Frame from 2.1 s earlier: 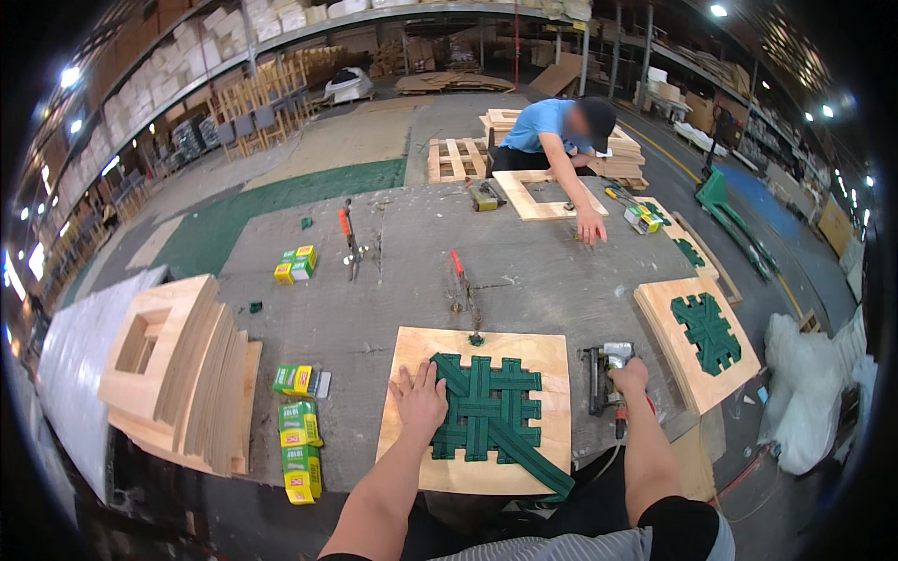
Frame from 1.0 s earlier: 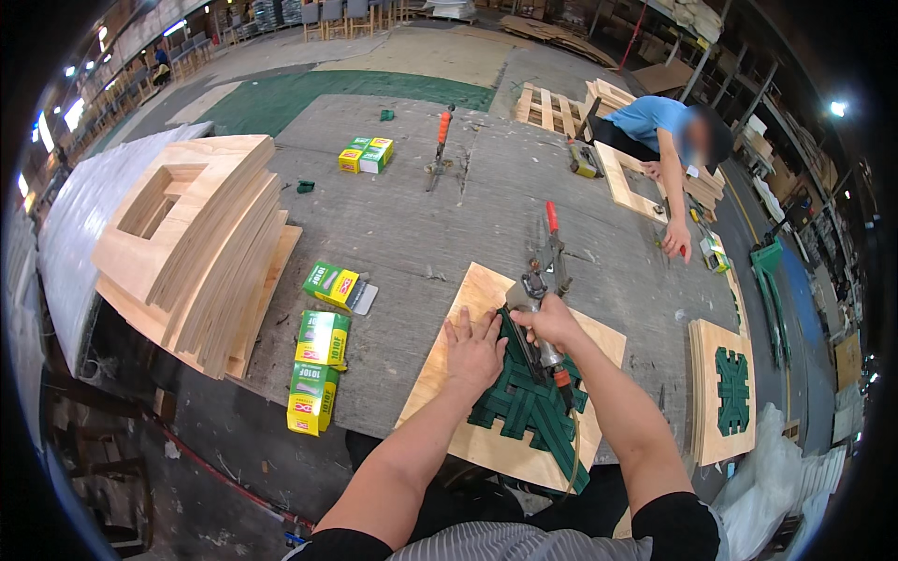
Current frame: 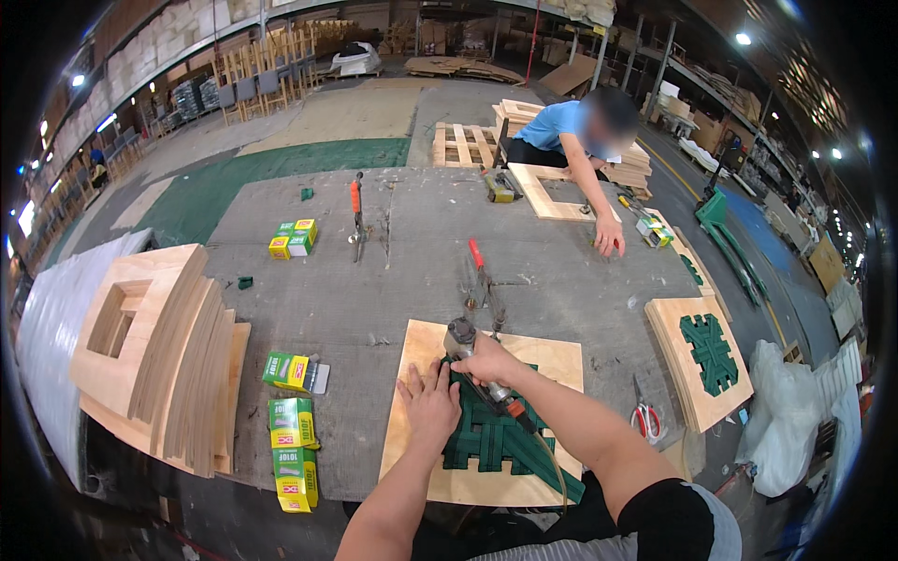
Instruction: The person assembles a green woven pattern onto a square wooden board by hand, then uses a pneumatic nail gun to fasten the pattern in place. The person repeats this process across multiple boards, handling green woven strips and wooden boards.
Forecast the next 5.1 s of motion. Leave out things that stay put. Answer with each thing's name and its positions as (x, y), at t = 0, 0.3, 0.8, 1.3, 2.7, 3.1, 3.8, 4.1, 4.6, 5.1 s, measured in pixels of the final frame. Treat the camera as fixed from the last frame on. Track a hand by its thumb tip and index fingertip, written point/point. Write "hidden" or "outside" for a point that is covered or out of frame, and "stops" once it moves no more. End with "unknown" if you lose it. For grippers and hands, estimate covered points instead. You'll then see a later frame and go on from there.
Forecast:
pneumatic nail gun: (471, 358) (468, 359) (478, 358) (471, 361) (479, 357) (532, 370) (627, 396) stops
green webbing strap: (550, 471) (550, 471) (550, 471) (550, 471) (550, 471) (550, 471) (550, 471) (550, 471) (560, 494) (555, 495)
left hand: (456, 384)/(444, 362) (455, 384)/(443, 363) (454, 384)/(446, 368) (454, 382)/(446, 367) (452, 382)/(446, 371) (451, 382)/(446, 372) (488, 472)/(481, 452) (470, 464)/(461, 442) (520, 494)/(517, 497) (567, 511)/(568, 530)
right hand: (451, 368)/(460, 342) (450, 367)/(461, 338) (456, 368)/(463, 341) (454, 368)/(461, 360) (460, 364)/(467, 348) (514, 362)/(518, 355) (620, 389)/(630, 389) (572, 478)/(578, 474) (573, 519)/(573, 526) (555, 468)/(538, 481)

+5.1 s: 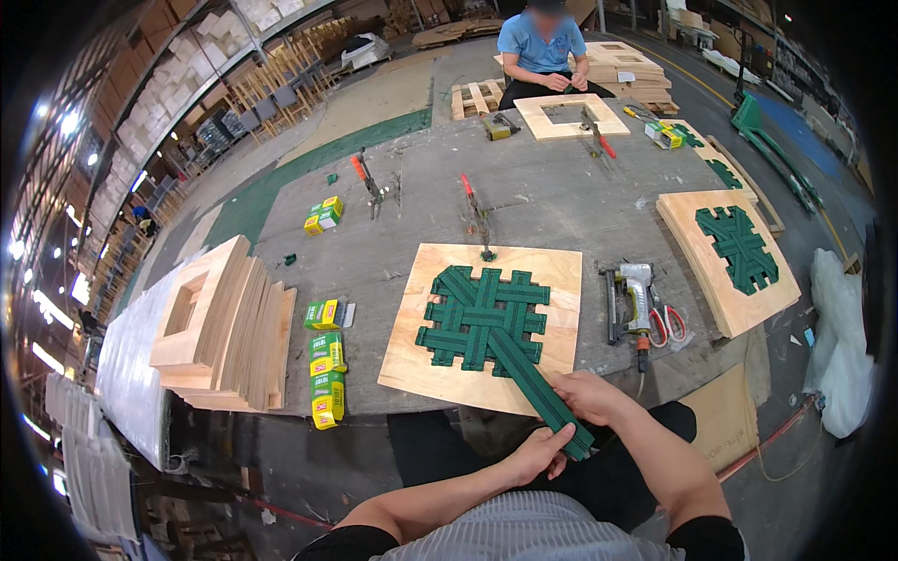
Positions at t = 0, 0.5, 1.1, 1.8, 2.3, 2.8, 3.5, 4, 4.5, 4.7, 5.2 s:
pneumatic nail gun: (633, 296) (633, 296) (633, 296) (633, 296) (633, 296) (633, 296) (629, 294) (569, 373) (566, 382) (560, 385) (554, 391)
green webbing strap: (543, 398) (532, 388) (543, 401) (545, 405) (539, 395) (537, 392) (537, 388) (539, 387) (540, 387) (535, 387) (527, 382)
left hand: (570, 423)/(576, 447) (523, 423)/(522, 375) (507, 410)/(526, 367) (510, 411)/(532, 374) (548, 455)/(547, 436) (573, 417)/(582, 398) (578, 415)/(580, 401) stops
right hand: (554, 373)/(540, 390) (524, 378)/(521, 395) (555, 424)/(551, 444) (561, 431)/(562, 449) (559, 422)/(554, 431) (574, 426)/(573, 419) (627, 296)/(633, 290) (551, 385)/(558, 376) (548, 391)/(553, 376) (544, 396)/(549, 381) (537, 403)/(544, 387)

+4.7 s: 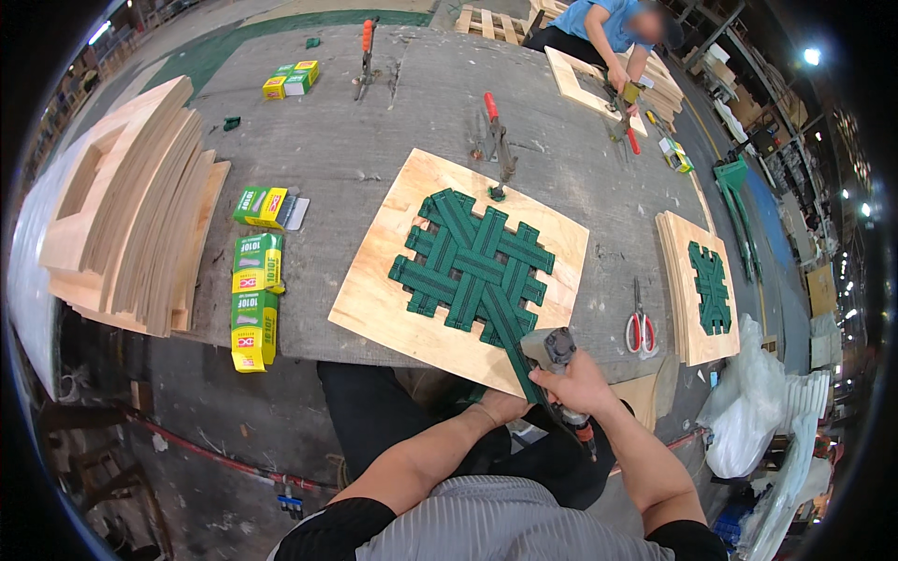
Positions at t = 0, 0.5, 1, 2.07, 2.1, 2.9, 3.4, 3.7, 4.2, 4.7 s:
pneumatic nail gun: (554, 369) (547, 374) (593, 369) (555, 367) (555, 365) (566, 355) (657, 337) (633, 322) (638, 307) (621, 295)
green webbing strap: (516, 359) (508, 349) (517, 384) (484, 347) (484, 345) (478, 347) (479, 334) (485, 333) (519, 331) (510, 327)
left hand: (543, 392)/(543, 377) (541, 395)/(540, 382) (527, 382)/(541, 393) (491, 296)/(505, 307) (491, 295)/(505, 306) (488, 294)/(499, 294) (499, 325)/(484, 318) (501, 347)/(485, 333) (505, 345)/(489, 340) (518, 342)/(509, 333)
right hand: (536, 376)/(540, 360) (526, 382)/(532, 365) (569, 368)/(571, 361) (533, 370)/(538, 353) (532, 369)/(537, 352) (530, 367)/(536, 333) (637, 290)/(631, 293) (624, 277)/(615, 282) (608, 286)/(610, 295) (629, 315)/(638, 308)

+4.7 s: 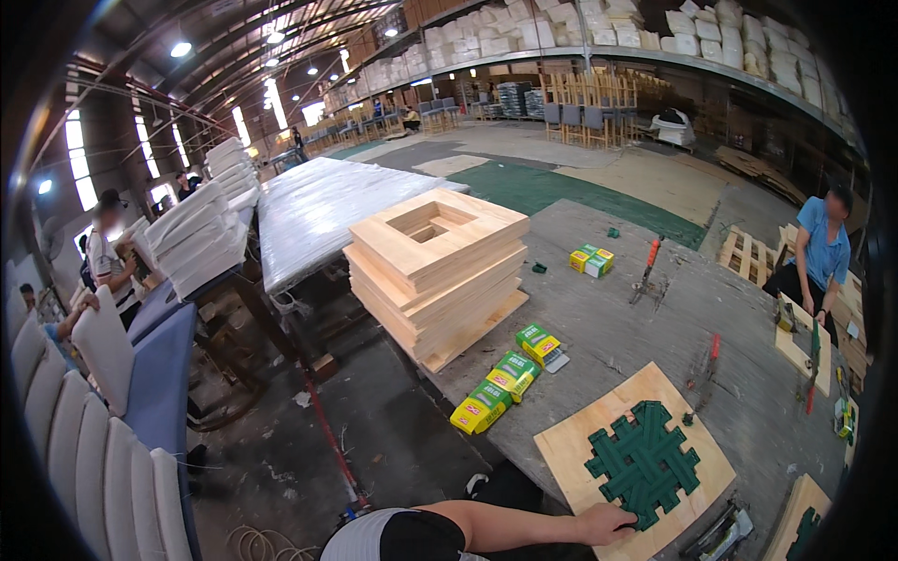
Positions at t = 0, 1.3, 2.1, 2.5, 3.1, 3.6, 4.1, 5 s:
green webbing strap: (634, 520) (625, 513) (599, 517) (581, 526) (601, 496) (602, 494) (589, 505) (616, 518)
red-handled scissors: hidden outside outside outside (644, 533) (635, 526) (691, 549) (740, 560)
left hand: (631, 532)/(631, 524) (612, 503)/(606, 499) (624, 498)/(616, 507) (599, 520)/(596, 529) (635, 465)/(636, 475) (633, 468)/(631, 481) (580, 533)/(585, 530) (648, 450)/(663, 427)
right hand: outside/(731, 560) outside outside/(645, 559) outside (640, 542)/(653, 522) (635, 536)/(638, 519) (684, 543)/(704, 535) (734, 431)/(743, 420)

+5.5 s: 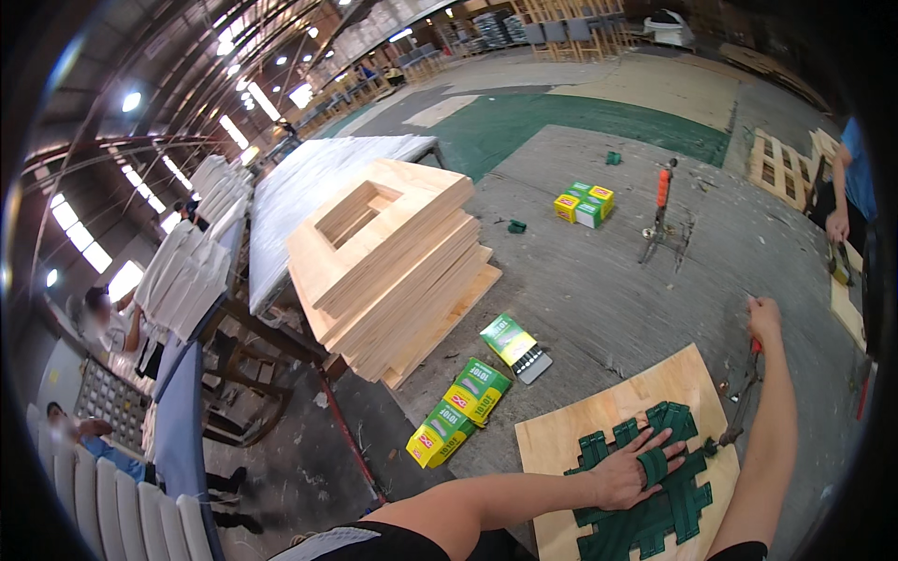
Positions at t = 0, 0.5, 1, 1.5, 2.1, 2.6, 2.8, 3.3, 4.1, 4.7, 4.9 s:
wooden board with green woven pattern: (638, 474) (639, 481) (640, 490) (642, 485) (615, 518) (620, 519) (628, 501) stops
green webbing strap: (648, 474) (634, 515) (615, 556) outside outside (463, 513) (477, 522) (473, 515) outside (565, 544) (567, 539)
red-handled toggle clamp: (749, 376) (764, 359) (764, 359) (764, 359) (764, 359) (764, 359) (764, 359) (764, 359) (764, 359) (768, 380) (743, 358)
right hand: (749, 297)/(752, 303) (787, 358)/(792, 340) outside outside outside outside outside outside outside (784, 344)/(802, 317) (759, 279)/(771, 264)

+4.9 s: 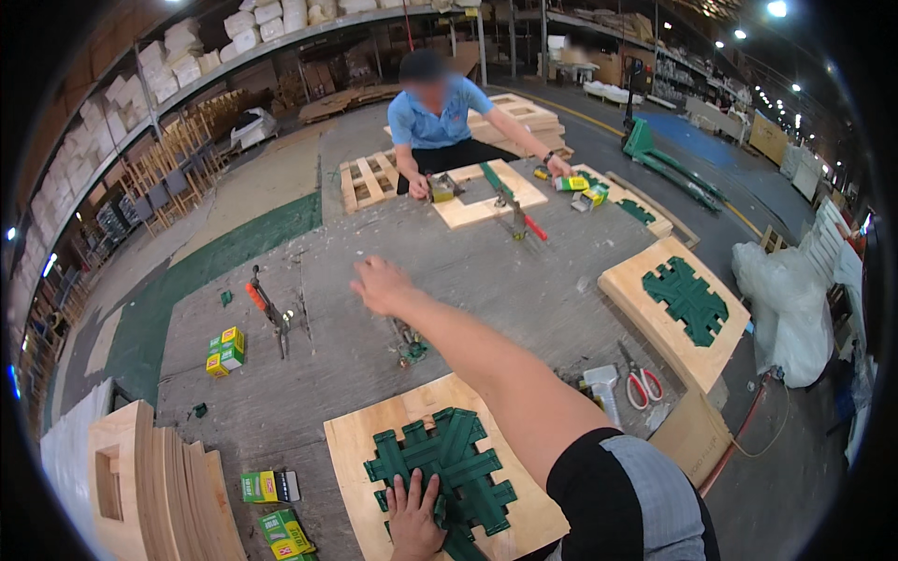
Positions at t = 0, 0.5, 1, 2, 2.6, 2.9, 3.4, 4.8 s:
green webbing strap: (456, 533) (461, 541) (453, 534) (447, 538) (517, 526) (501, 542) (492, 545) (509, 488)
red-handled toggle clamp: (401, 332) (422, 353) (416, 349) stops
left hand: (441, 506)/(434, 479) (451, 523)/(441, 482) (439, 505)/(433, 477) (436, 498)/(428, 473) (525, 508)/(528, 499) (479, 506)/(478, 491) (408, 495)/(405, 493) (442, 469)/(431, 475)
right hand: (355, 285)/(361, 265) (363, 303)/(372, 289) (528, 462)/(530, 436) (521, 528)/(524, 508) (528, 540)/(521, 521) outside outside (444, 510)/(440, 498)

